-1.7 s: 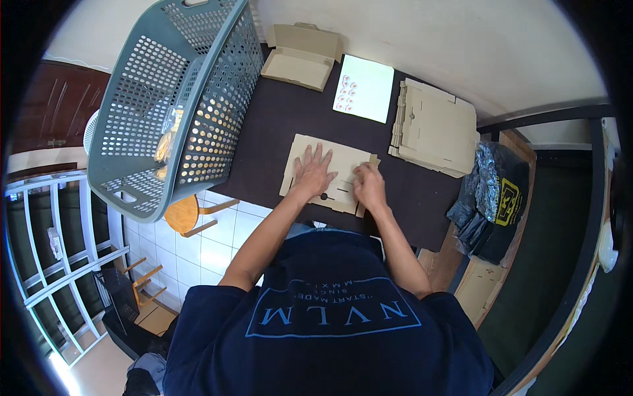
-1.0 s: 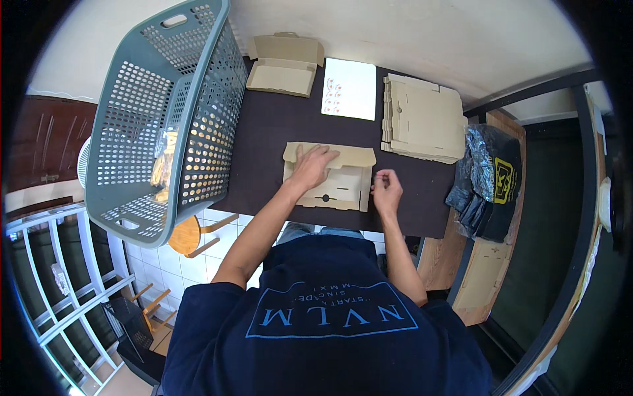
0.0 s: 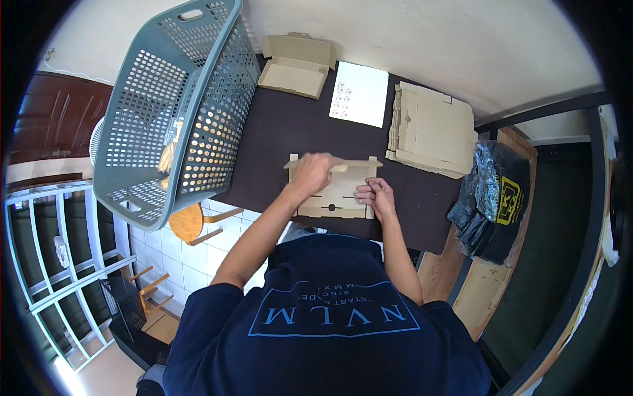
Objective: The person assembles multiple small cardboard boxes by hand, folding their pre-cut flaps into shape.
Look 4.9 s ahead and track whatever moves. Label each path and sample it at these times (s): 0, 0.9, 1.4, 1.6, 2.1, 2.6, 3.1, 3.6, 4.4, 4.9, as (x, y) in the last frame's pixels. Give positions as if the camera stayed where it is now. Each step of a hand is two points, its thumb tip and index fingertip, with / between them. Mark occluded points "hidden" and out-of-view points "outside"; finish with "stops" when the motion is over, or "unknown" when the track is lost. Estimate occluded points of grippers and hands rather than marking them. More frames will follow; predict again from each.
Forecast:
brown cardboard box: (334, 184) (333, 169) (339, 164) (340, 164) (316, 168) (302, 162) (300, 161) (303, 164) (300, 168) (294, 134)
left hand: (325, 173)/(338, 161) (289, 203)/(288, 193) (297, 189)/(296, 181) (303, 185)/(305, 178) (295, 196)/(294, 185) (282, 187)/(279, 192) (284, 192)/(284, 188) (282, 189)/(282, 186) (276, 196)/(276, 192) (274, 159)/(269, 152)
right hand: (372, 181)/(367, 180) (383, 204)/(379, 191) (379, 208)/(374, 196) (381, 195)/(378, 192) (344, 206)/(347, 203) (320, 204)/(331, 195) (316, 204)/(325, 199) (338, 177)/(359, 176) (345, 153)/(353, 148) (339, 111)/(342, 114)

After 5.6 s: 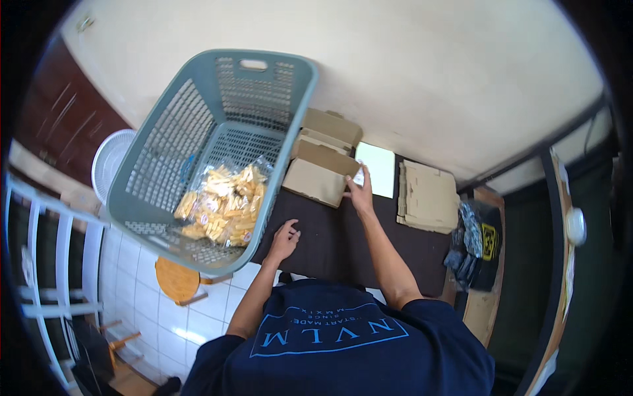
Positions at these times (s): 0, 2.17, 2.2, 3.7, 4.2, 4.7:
brown cardboard box: (429, 197) (423, 211) (407, 215) (371, 250) (370, 250) (371, 243)
left hand: (299, 234)/(297, 222) (355, 219)/(356, 217) (355, 221)/(352, 216) (335, 272)/(325, 266) (330, 266)/(324, 262) (321, 258)/(324, 255)
right hand: (349, 178)/(360, 166) (415, 255)/(414, 253) (412, 259)/(412, 257) (368, 291)/(378, 284) (370, 288)/(378, 284) (375, 268)/(383, 264)

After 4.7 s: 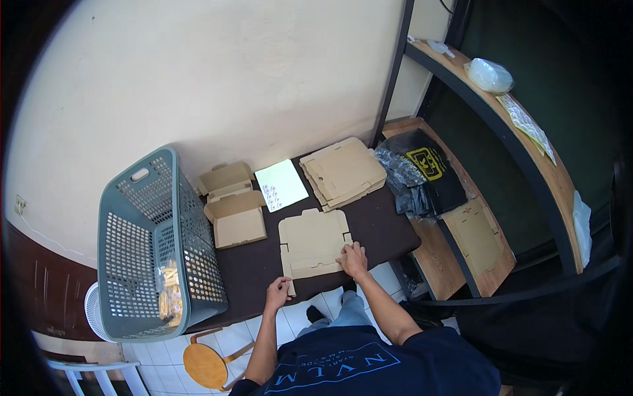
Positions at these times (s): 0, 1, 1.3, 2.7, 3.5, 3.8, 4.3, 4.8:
brown cardboard box: (315, 245) (319, 250) (316, 248) (318, 248) (320, 252) (321, 254) (320, 258) (316, 266)
left hand: (286, 283)/(289, 279) (292, 276)/(292, 272) (296, 276)/(297, 271) (294, 263)/(288, 267) (291, 250)/(280, 244) (300, 255)/(292, 252) (288, 253)/(275, 246) (276, 255)/(274, 255)
right hand: (338, 262)/(344, 253) (349, 275)/(356, 270) (348, 265)/(347, 263) (347, 255)/(357, 253) (346, 237)/(352, 230) (345, 241)/(354, 232) (342, 239)/(349, 229) (335, 239)/(339, 243)

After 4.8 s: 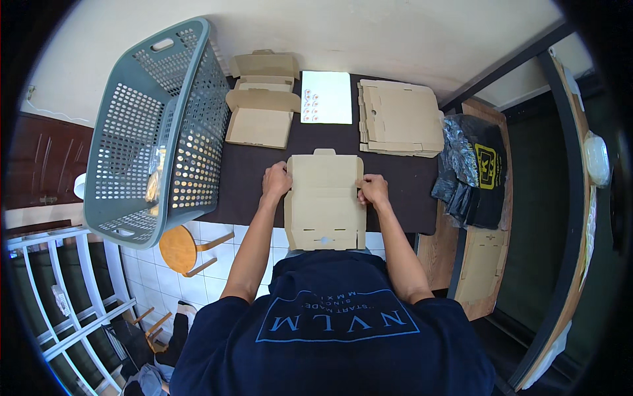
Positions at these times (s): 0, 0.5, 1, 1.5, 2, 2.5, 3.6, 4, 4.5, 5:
brown cardboard box: (324, 200) (325, 196) (323, 193) (326, 193) (332, 206) (333, 207) (331, 197) (328, 193) (325, 188) (323, 187)
left hand: (288, 171)/(286, 169) (313, 182)/(297, 167) (300, 170)/(291, 159) (280, 170)/(283, 163) (291, 202)/(300, 196) (354, 208)/(346, 184) (324, 163)/(320, 161) (291, 187)/(275, 179) (293, 213)/(289, 209) (299, 226)/(301, 211)
right hand: (357, 182)/(359, 187) (339, 189)/(355, 172) (338, 178)/(348, 177) (365, 168)/(358, 168) (364, 183)/(362, 177) (363, 182)/(364, 176) (354, 167)/(351, 165) (357, 162)/(354, 167) (357, 159)/(353, 162) (381, 203)/(366, 195)

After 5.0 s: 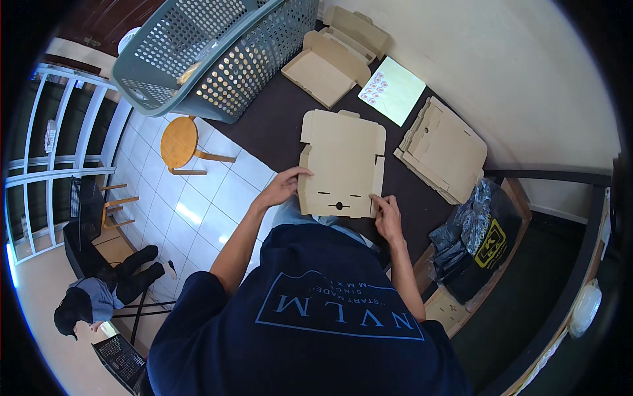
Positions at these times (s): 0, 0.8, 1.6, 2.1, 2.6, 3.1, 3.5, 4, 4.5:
brown cardboard box: (341, 163) (346, 155) (350, 161) (353, 159) (353, 157) (351, 154) (348, 160) (351, 167) (351, 172)
left hand: (298, 184)/(309, 172) (302, 165)/(309, 164) (317, 183)/(320, 178) (325, 185)/(324, 177) (330, 193)/(325, 184) (327, 150)/(319, 135) (323, 150)/(314, 140) (318, 152)/(315, 151) (321, 157)/(319, 153)
right hand: (382, 212)/(373, 197) (398, 199)/(392, 190) (364, 202)/(367, 197) (358, 198)/(369, 192) (360, 200)/(368, 194) (381, 158)/(389, 158) (379, 164)/(391, 160) (388, 166)/(388, 167) (385, 169)/(391, 171)

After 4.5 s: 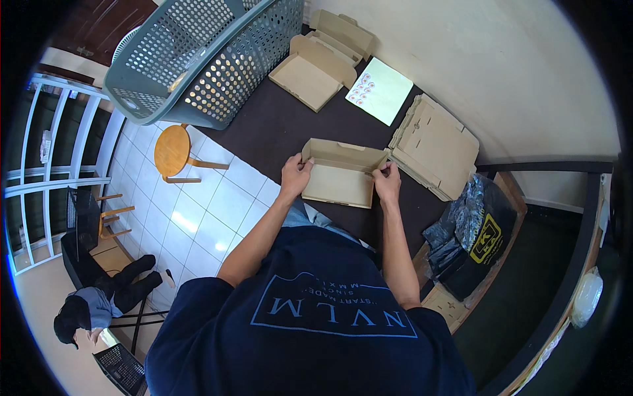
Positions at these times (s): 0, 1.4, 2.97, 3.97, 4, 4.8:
brown cardboard box: (341, 174) (341, 183) (343, 177) (346, 174) (346, 174) (327, 139)
left hand: (311, 160)/(309, 156) (314, 171)/(310, 165) (321, 164)/(321, 146) (323, 171)/(322, 153) (322, 170)/(320, 153) (195, 171)/(210, 149)
right hand: (375, 169)/(381, 171) (362, 196)/(378, 179) (369, 179)/(368, 168) (370, 184)/(386, 170) (368, 183)/(385, 169) (351, 148)/(363, 140)

